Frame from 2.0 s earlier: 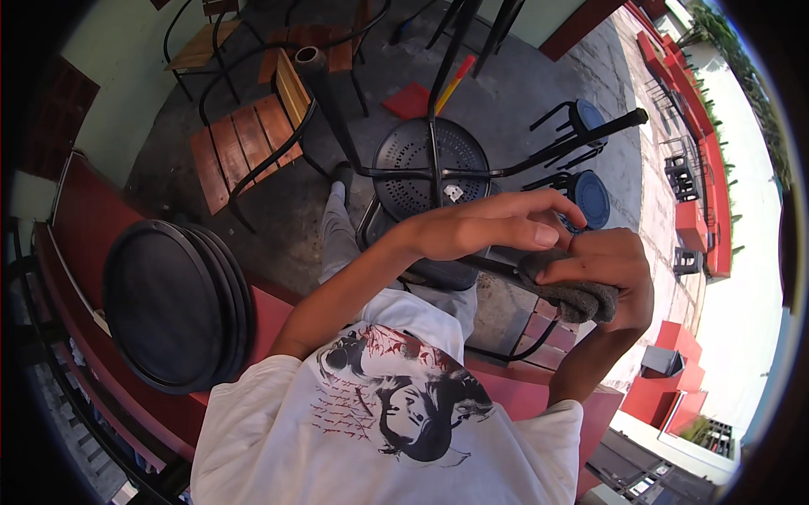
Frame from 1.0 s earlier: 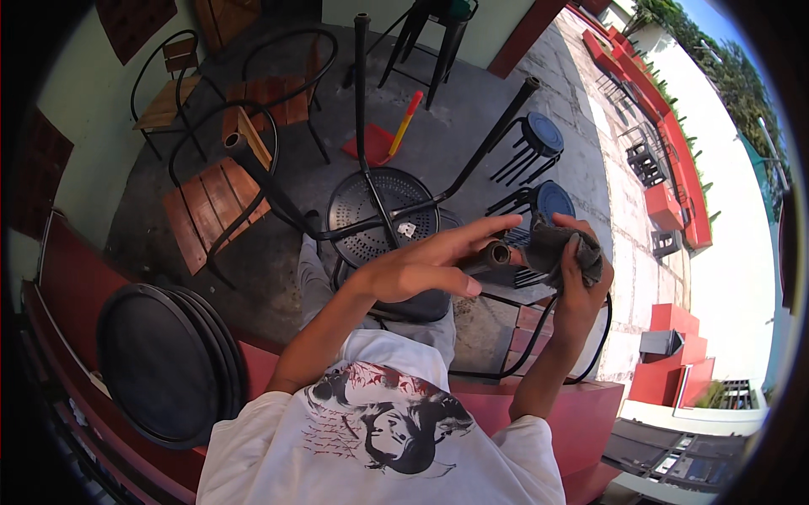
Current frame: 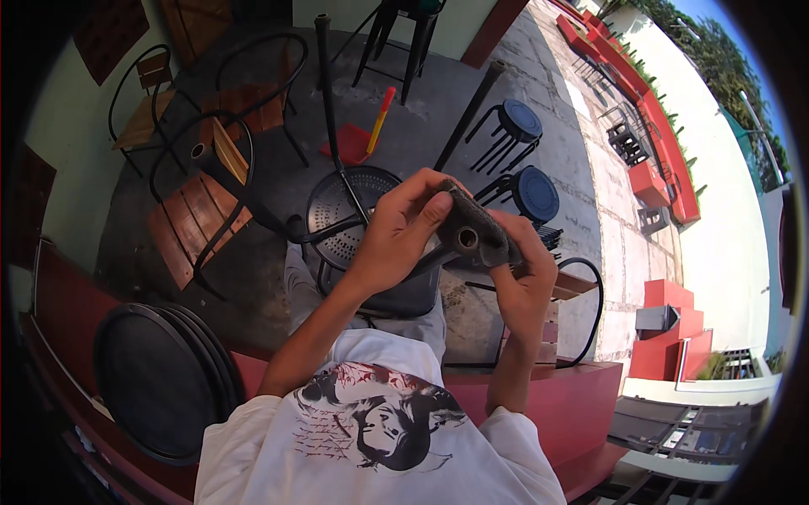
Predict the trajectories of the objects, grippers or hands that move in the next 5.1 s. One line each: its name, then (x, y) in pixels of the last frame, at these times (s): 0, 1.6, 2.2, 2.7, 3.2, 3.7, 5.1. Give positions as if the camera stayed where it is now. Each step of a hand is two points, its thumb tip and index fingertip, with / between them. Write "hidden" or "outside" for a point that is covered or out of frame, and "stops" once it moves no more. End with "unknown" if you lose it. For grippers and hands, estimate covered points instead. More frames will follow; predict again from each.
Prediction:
black metal stool with perforated round seat: (359, 217) (359, 210) (365, 215) (384, 237) (372, 228) stops
gray cleaning cloth: (478, 227) (468, 280) (493, 264) (506, 179) (424, 265) (411, 251) (380, 285)
left hand: (449, 198)/(461, 197) (435, 308)/(439, 261) (445, 313)/(452, 273) (410, 332)/(417, 313) (281, 203)/(278, 189) (283, 184)/(261, 169) (345, 245)/(342, 244)
right hand: (488, 251)/(490, 210) (442, 309)/(453, 293) (486, 289)/(476, 255) (513, 171)/(507, 163) (424, 255)/(415, 243) (402, 249)/(401, 242) (391, 282)/(374, 274)

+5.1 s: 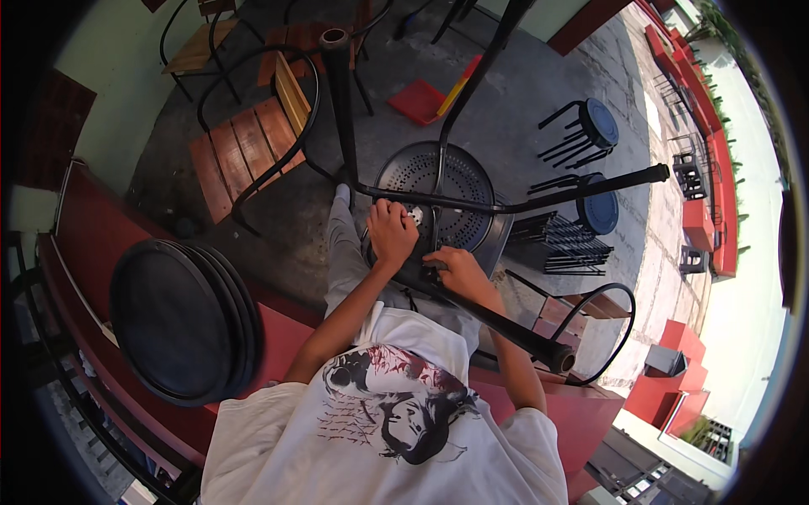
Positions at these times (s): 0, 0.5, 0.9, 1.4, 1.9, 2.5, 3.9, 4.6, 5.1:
gray cleaning cloth: (432, 266) (441, 237) (445, 271) (448, 234) (443, 268) (456, 249) (433, 267) (446, 243) (441, 274)
right hand: (445, 266)/(430, 254) (449, 246)/(434, 226) (448, 274)/(433, 260) (448, 222)/(448, 219) (442, 260)/(440, 262) (453, 247)/(453, 244) (426, 259)/(430, 253) (449, 250)/(444, 234) (447, 279)/(438, 265)

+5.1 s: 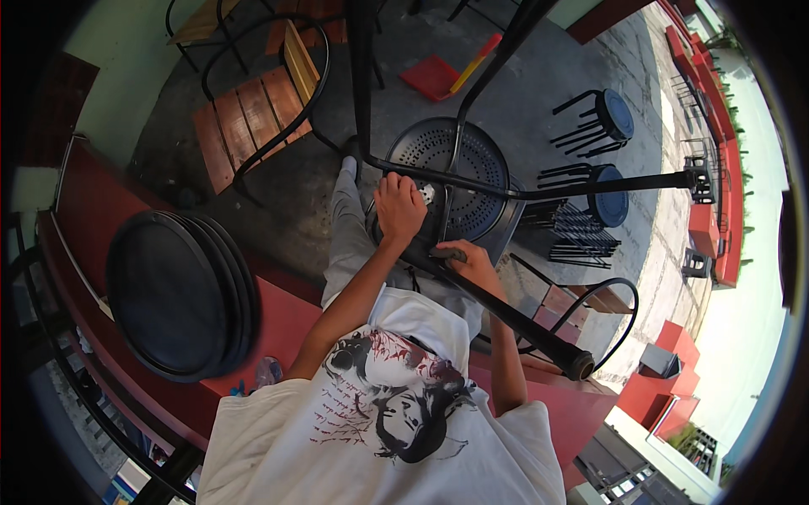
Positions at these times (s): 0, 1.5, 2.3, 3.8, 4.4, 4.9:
gray cleaning cloth: (447, 254) (447, 255) (474, 271) (586, 361) (569, 362) (554, 345)
right hand: (454, 259)/(444, 244) (450, 250)/(432, 252) (473, 284)/(460, 291) (614, 381)/(596, 314) (519, 407)/(559, 324) (533, 362)/(562, 296)

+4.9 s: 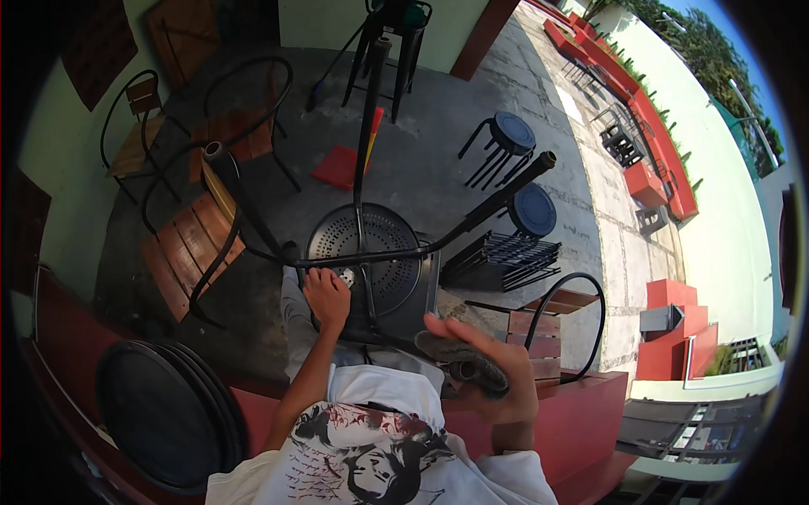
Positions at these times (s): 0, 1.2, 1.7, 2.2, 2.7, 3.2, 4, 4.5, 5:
black metal stool with perforated round seat: (363, 258) (365, 257) (362, 259) (369, 260) (384, 262) (361, 262) stops
gray cleaning cloth: (463, 361) (455, 368) (453, 364) (425, 425) (426, 379) (461, 367) (389, 337) (393, 324) (390, 340)
left hand: (334, 275)/(332, 276) (336, 276)/(333, 276) (335, 275)/(332, 276) (339, 277)/(336, 277) (351, 270)/(348, 268) (338, 282)/(333, 281) (352, 280)/(351, 267) stops
right hand: (455, 382)/(445, 319) (398, 380)/(429, 347) (398, 373)/(433, 375) (387, 435)/(411, 429) (378, 357)/(401, 371) (437, 400)/(455, 386) (386, 342)/(381, 328) (386, 317)/(387, 310) (392, 333)/(384, 321)

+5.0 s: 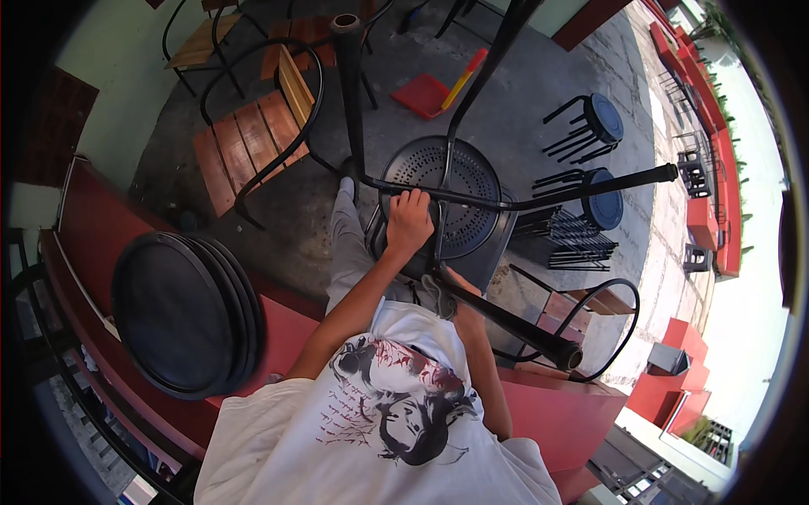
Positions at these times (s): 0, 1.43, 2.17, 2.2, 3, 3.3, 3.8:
gray cleaning cloth: (445, 285) (468, 233) (417, 260) (410, 259) (416, 265) (408, 254) (407, 251)
left hand: (426, 210)/(428, 203) (457, 228)/(464, 221) (421, 261)/(417, 249) (418, 260)/(415, 247) (429, 267)/(420, 256) (417, 268)/(411, 248) (414, 272)/(404, 238)
right hand: (450, 279)/(444, 265) (481, 229)/(480, 210) (450, 229)/(449, 220) (448, 228)/(448, 220) (440, 245)/(444, 238) (433, 244)/(438, 231) (475, 239)/(478, 228)

